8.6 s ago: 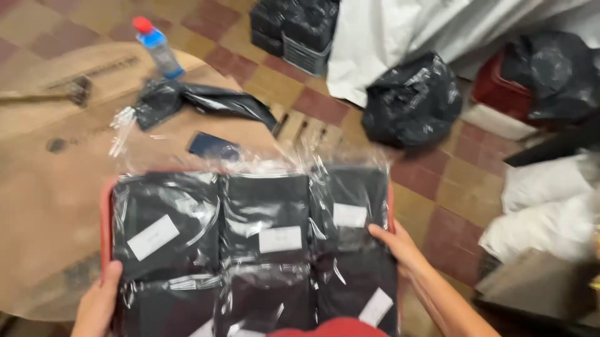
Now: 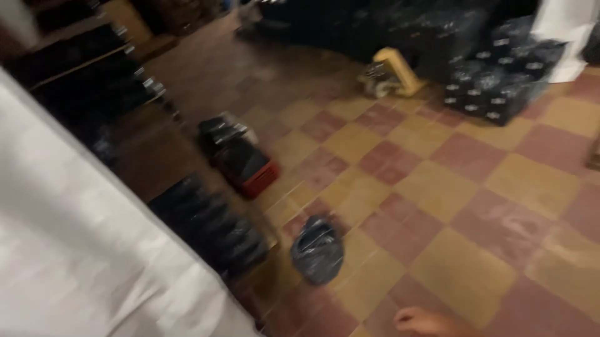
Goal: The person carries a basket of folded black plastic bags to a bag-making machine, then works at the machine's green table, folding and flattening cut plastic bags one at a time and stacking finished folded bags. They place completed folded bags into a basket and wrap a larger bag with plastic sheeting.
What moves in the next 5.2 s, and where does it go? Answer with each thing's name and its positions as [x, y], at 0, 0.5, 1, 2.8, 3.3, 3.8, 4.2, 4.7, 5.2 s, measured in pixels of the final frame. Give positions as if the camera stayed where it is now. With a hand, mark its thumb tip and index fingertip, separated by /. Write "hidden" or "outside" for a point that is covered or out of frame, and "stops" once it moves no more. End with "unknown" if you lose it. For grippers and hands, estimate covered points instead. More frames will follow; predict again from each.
empty red plastic crate: hidden hidden [498, 99] outside outside outside hidden hidden hidden
right hand: [400, 325]/[395, 326] [486, 201]/[466, 217] outside outside outside unknown

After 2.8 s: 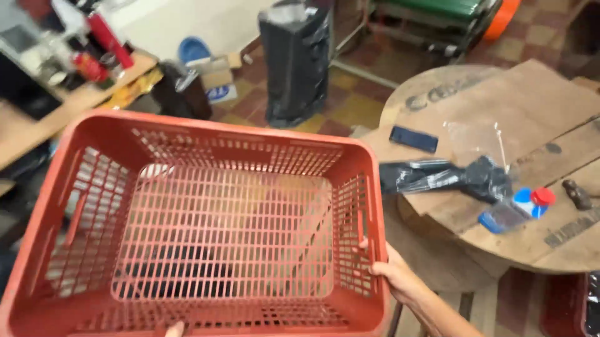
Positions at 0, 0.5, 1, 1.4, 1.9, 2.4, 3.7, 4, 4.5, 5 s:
empty red plastic crate: [211, 229] [228, 78] [352, 25] [467, 24] [482, 42] [457, 6] hidden hidden hidden hidden
stack of black plastic bags: hidden outside outside outside outside outside outside outside outside [427, 12]
right hand: [371, 274]/[364, 249] [313, 118]/[319, 100] [435, 14]/[442, 6] [523, 15]/[561, 6] [473, 71]/[487, 77] outside/[450, 1] outside/[450, 2] outside outside outside

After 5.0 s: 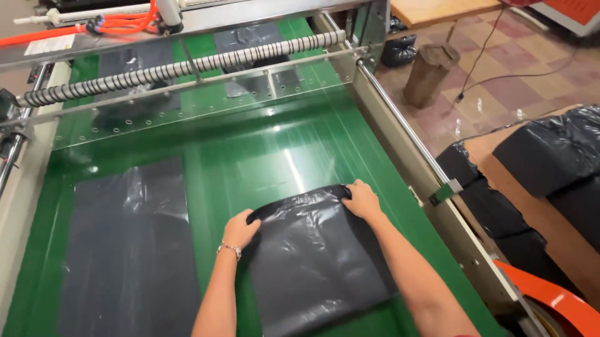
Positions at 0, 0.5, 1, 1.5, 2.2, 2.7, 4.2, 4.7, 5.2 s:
stack of black plastic bags: [317, 257] [314, 265] [325, 294] [335, 303] [331, 310] [360, 317] [369, 302] stops
stack of black plastic bags: [129, 253] [129, 253] [129, 253] [129, 253] [129, 253] [129, 253] [139, 288] [182, 316] [214, 271]
left hand: [260, 221]/[256, 214] [259, 254]/[282, 257] [238, 278]/[271, 278] [328, 285]/[318, 265] outside [327, 307]/[332, 328] outside outside [113, 252]/[108, 245]
right hand: [342, 201]/[347, 191] [335, 202]/[334, 194] [403, 296]/[380, 292] [332, 295]/[325, 270] [346, 319]/[342, 283] outside outside outside [209, 225]/[216, 215]

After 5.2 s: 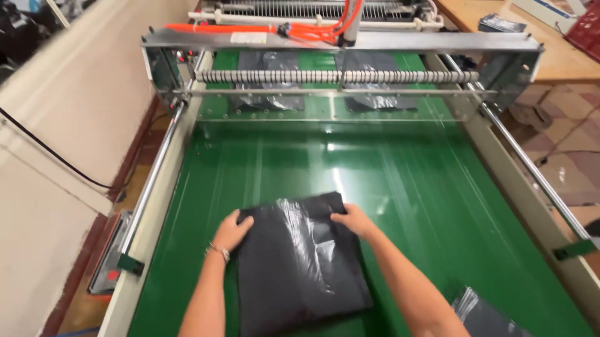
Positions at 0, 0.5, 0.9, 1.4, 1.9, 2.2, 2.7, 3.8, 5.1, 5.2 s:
stack of black plastic bags: [487, 318] [487, 318] [487, 318] [487, 318] [487, 318] [487, 318] [487, 318] [500, 333] hidden hidden
stack of black plastic bags: [300, 262] [298, 266] [298, 267] [297, 293] [301, 290] [305, 294] outside outside outside [370, 323]
left hand: [254, 216]/[243, 211] [273, 237]/[270, 232] [238, 249]/[274, 252] [231, 276]/[234, 274] [302, 288]/[293, 262] [275, 334]/[244, 293] outside [452, 327]/[442, 316] outside outside
right hand: [330, 217]/[333, 209] [323, 213]/[327, 196] [327, 219]/[325, 210] [364, 312]/[349, 292] [283, 300]/[289, 259] [304, 292]/[311, 255] outside outside/[522, 323] outside/[367, 328] [379, 333]/[376, 319]

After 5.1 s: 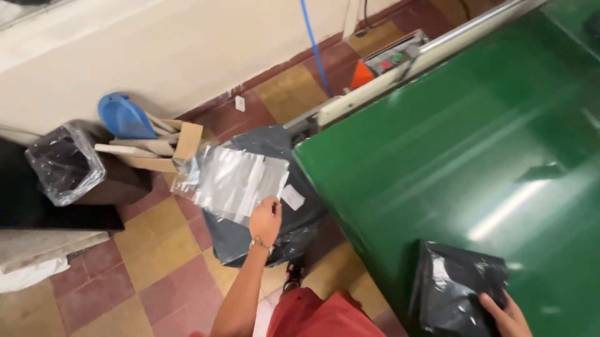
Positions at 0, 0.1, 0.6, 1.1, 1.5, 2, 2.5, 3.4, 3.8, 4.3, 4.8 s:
stack of black plastic bags: [459, 288] [465, 286] [422, 261] [233, 194] [267, 206] outside outside [445, 313] [455, 312] [480, 307] [468, 303]
clear plastic packaging bag: [242, 183] [242, 183] [227, 177] [166, 171] [180, 123] [481, 233] [479, 238] [496, 248] [494, 250] [523, 271] [502, 278]
left hand: [280, 205]/[281, 203] [269, 204]/[266, 199] [245, 196]/[248, 197] [158, 190]/[166, 191] [211, 161]/[219, 163] [480, 278]/[475, 277] [475, 277]/[467, 275] [515, 295]/[524, 299] [509, 297]/[512, 286] [468, 290]/[462, 281] [443, 266]/[440, 261]
right hand: [481, 292]/[480, 284] [483, 297]/[487, 291] [429, 271]/[436, 256] [240, 186]/[249, 176] [280, 208]/[291, 190] outside outside [464, 312]/[482, 302] [476, 308]/[486, 299] [502, 331]/[511, 321] [513, 333]/[513, 334]

